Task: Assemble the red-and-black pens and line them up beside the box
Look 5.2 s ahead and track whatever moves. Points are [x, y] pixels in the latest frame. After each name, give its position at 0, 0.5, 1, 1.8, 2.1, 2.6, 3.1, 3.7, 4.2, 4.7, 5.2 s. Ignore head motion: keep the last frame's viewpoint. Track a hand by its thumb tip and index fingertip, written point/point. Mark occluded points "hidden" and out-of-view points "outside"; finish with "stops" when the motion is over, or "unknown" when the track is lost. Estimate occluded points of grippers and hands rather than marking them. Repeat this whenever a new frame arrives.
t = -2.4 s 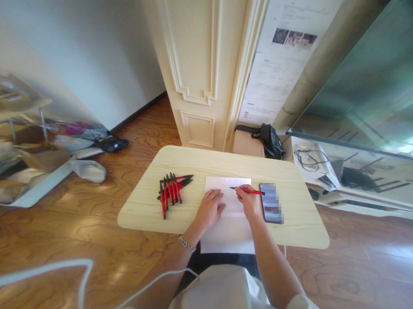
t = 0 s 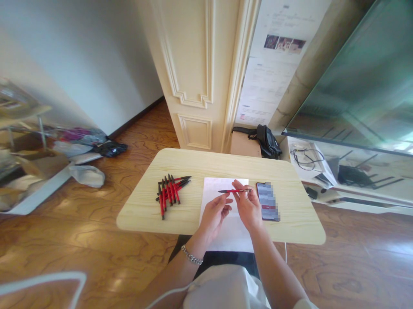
red-and-black pen: [235, 191] [235, 199] [257, 170] stops
red-and-black pen (barrel): [176, 190] [176, 190] [176, 190] [176, 190] [176, 190] [176, 190] [174, 189] [183, 187] [230, 196] [231, 204] [230, 204]
left hand: [227, 198]/[231, 195] [235, 195]/[236, 195] [233, 198]/[232, 194] [224, 203]/[223, 201] [216, 205]/[216, 201] [196, 210]/[197, 208] [189, 214]/[191, 212] [172, 202]/[174, 201] [173, 211]/[173, 209] [179, 213]/[179, 211] [188, 214]/[188, 211]
right hand: [245, 192]/[244, 190] [240, 205]/[237, 200] [256, 175]/[256, 175] [256, 173]/[258, 175] [255, 169]/[254, 169] [183, 192]/[184, 192] [175, 193]/[180, 197] [183, 191]/[186, 199] [231, 202]/[231, 209] [230, 210]/[234, 217] [241, 208]/[244, 218]

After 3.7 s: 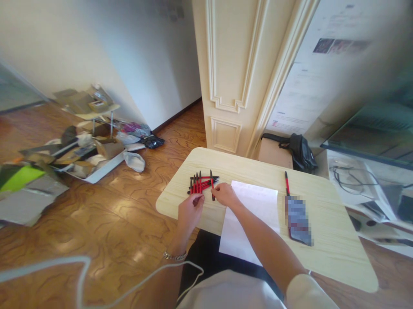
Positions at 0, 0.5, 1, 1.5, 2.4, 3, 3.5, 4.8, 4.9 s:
red-and-black pen (barrel): [212, 185] [258, 204] [258, 212] [257, 212] [258, 212] [251, 215] [250, 221] [249, 226] [249, 226]
left hand: [204, 197]/[205, 196] [203, 206]/[202, 204] [208, 208]/[207, 207] [216, 211]/[215, 209] [248, 211]/[249, 212] [255, 210]/[254, 214] [254, 210]/[253, 222] [254, 214]/[257, 216] [254, 215]/[256, 217]
right hand: [213, 189]/[214, 197] [258, 210]/[257, 217] [256, 218]/[259, 226] [268, 218]/[271, 230] [257, 202]/[257, 210] [257, 201]/[252, 198] stops

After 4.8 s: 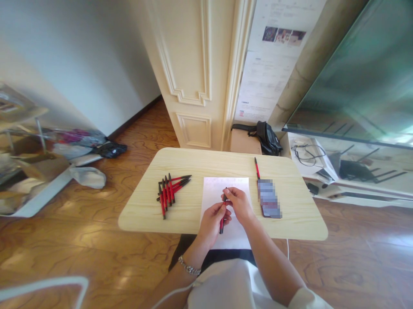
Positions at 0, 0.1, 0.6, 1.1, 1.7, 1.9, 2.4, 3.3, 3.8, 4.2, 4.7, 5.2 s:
red-and-black pen (barrel): [222, 219] [223, 219] [222, 219] [222, 220] [220, 222] [214, 225] [207, 226] [210, 226] [213, 226] stops
black pen grip tip: hidden hidden hidden hidden [227, 190] [229, 186] [216, 201] stops
thin ink refill: hidden hidden hidden hidden [223, 201] [216, 202] [206, 203] [210, 203] [214, 205] [217, 208] [228, 202] [227, 203]
left hand: [226, 206]/[230, 207] [226, 206]/[229, 208] [226, 207]/[229, 204] [226, 207]/[227, 202] [224, 210]/[226, 206] [218, 212]/[219, 209] [209, 211]/[212, 207] [214, 211]/[216, 208] [217, 211]/[219, 208] [221, 212]/[223, 209] [218, 212]/[220, 208] [219, 208]/[218, 208]
right hand: [227, 191]/[224, 193] [228, 190]/[222, 192] [227, 190]/[223, 191] [224, 193]/[224, 192] [229, 183]/[227, 181] [229, 181]/[228, 179] [214, 195]/[217, 199] [225, 199]/[225, 203] [221, 200]/[219, 203] [222, 200]/[222, 202] [230, 196]/[230, 200] [226, 199]/[223, 204]

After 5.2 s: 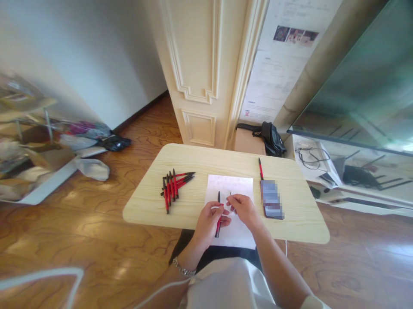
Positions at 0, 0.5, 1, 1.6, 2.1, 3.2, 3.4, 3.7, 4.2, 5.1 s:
red-and-black pen (barrel): [219, 224] [223, 225] [224, 226] [224, 219] [231, 212] [242, 201] [242, 201] [242, 201] [243, 200] [221, 207]
left hand: [223, 206]/[222, 206] [228, 204]/[223, 207] [230, 207]/[225, 209] [226, 204]/[226, 205] [231, 204]/[231, 200] [225, 219]/[227, 218] [228, 219]/[228, 218] [229, 218]/[229, 217] [229, 216]/[229, 217] [225, 208]/[227, 208]
right hand: [230, 197]/[226, 202] [231, 201]/[226, 205] [234, 199]/[230, 197] [239, 194]/[236, 194] [233, 210]/[231, 208] [250, 197]/[248, 199] [250, 197]/[248, 198] [242, 193]/[243, 196] [241, 191]/[244, 195] [241, 192]/[238, 191]

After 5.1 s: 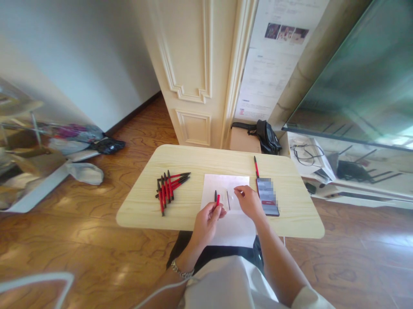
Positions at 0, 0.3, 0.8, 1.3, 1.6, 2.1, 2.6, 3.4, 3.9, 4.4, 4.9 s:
thin ink refill: [228, 200] [228, 200] [228, 200] [228, 200] [228, 200] [228, 200] [227, 201] [237, 189] [224, 200] [221, 198] [217, 198]
right hand: [237, 191]/[234, 190] [234, 196]/[233, 198] [239, 193]/[236, 194] [229, 196]/[226, 195] [231, 197]/[227, 196] [230, 203]/[224, 202] [228, 195]/[230, 196] [245, 180]/[243, 179] [227, 195]/[225, 194] [228, 193]/[225, 193] [225, 195]/[225, 197]

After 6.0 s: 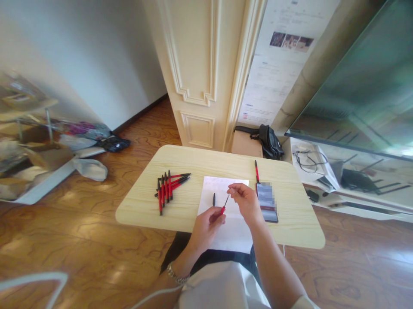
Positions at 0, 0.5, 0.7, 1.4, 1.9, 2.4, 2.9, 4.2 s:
red-and-black pen (barrel): [219, 214] [216, 216] [216, 217] [209, 214] [216, 214] stops
black pen grip tip: [214, 199] [214, 199] [214, 199] [215, 196] [231, 187] [232, 190] [229, 190] [233, 191]
thin ink refill: [226, 201] [224, 203] [225, 204] [215, 199] [223, 201] [226, 202] [224, 202] [227, 204]
left hand: [225, 216]/[226, 212] [221, 218]/[223, 215] [221, 219]/[223, 216] [214, 216]/[216, 213] [222, 216]/[223, 212] [225, 217]/[225, 214] stops
right hand: [232, 190]/[229, 188] [229, 196]/[227, 196] [230, 195]/[228, 195] [211, 197]/[217, 198] [236, 181]/[233, 181] [237, 183]/[234, 183] [233, 183]/[232, 183] [237, 184]/[236, 185]

